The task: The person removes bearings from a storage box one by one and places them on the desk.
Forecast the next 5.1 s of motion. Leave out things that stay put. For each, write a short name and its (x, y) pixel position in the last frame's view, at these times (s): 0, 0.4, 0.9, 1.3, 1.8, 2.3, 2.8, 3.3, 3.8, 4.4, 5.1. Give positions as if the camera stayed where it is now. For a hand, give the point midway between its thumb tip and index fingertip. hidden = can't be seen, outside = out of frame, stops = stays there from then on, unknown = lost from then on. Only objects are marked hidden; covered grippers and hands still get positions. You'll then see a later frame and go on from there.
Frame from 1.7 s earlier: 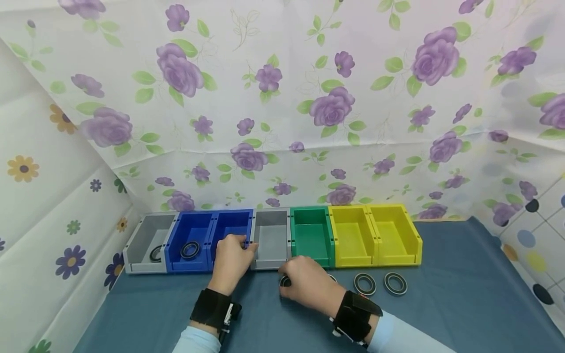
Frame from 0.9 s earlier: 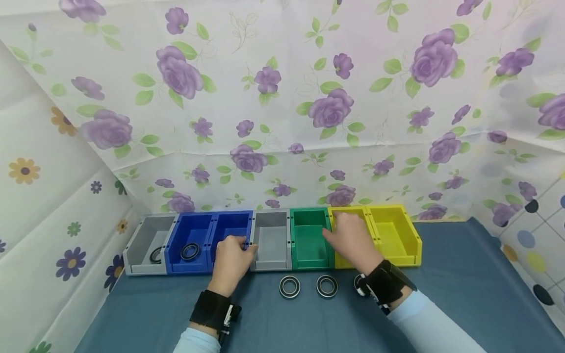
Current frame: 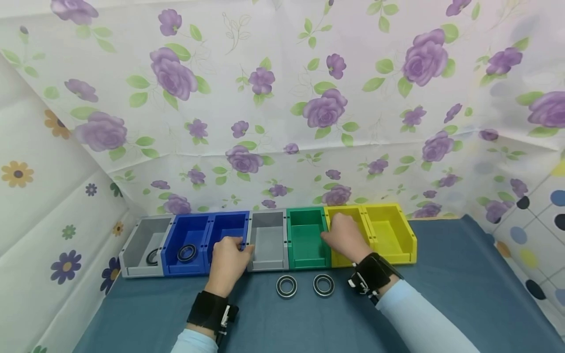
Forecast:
black and silver ball bearing: hidden hidden hidden hidden hidden hidden (236, 246) (227, 232) (230, 250) (246, 280) (254, 289)
left hand: (247, 240) (248, 241) (232, 233) (234, 236) (235, 246) (234, 248) (236, 250) (230, 227) (236, 246) (252, 275) (258, 285)

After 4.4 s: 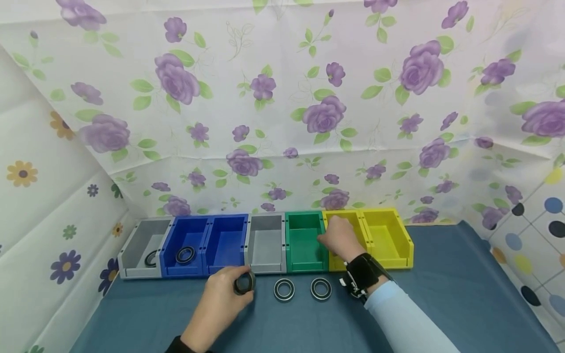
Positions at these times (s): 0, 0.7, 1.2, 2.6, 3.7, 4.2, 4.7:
black and silver ball bearing: (245, 282) (252, 292) stops
left hand: (251, 277) (256, 288) (257, 291) (202, 234) (194, 246) stops

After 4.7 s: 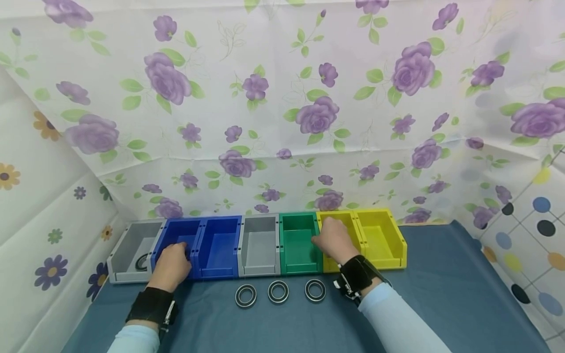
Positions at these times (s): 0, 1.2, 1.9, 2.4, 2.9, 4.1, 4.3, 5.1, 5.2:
black and silver ball bearing: (186, 253) (186, 251) (176, 240) (181, 245) (202, 271) (216, 295) stops
left hand: (186, 250) (189, 249) (177, 233) (187, 238) (209, 265) (221, 293) (221, 293) (204, 258) (194, 248)

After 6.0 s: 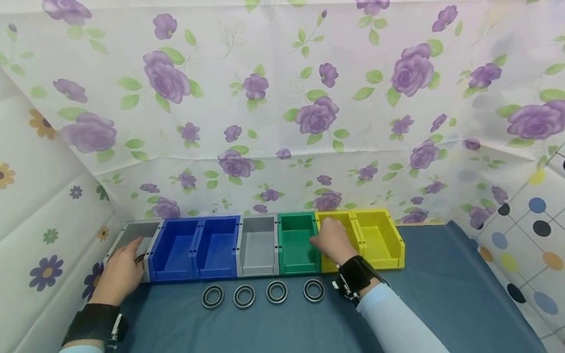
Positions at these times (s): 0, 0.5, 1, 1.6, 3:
black and silver ball bearing: (139, 259) (140, 258) (142, 256) (140, 256) (168, 281)
left hand: (142, 247) (144, 250) (145, 255) (148, 255) (177, 274)

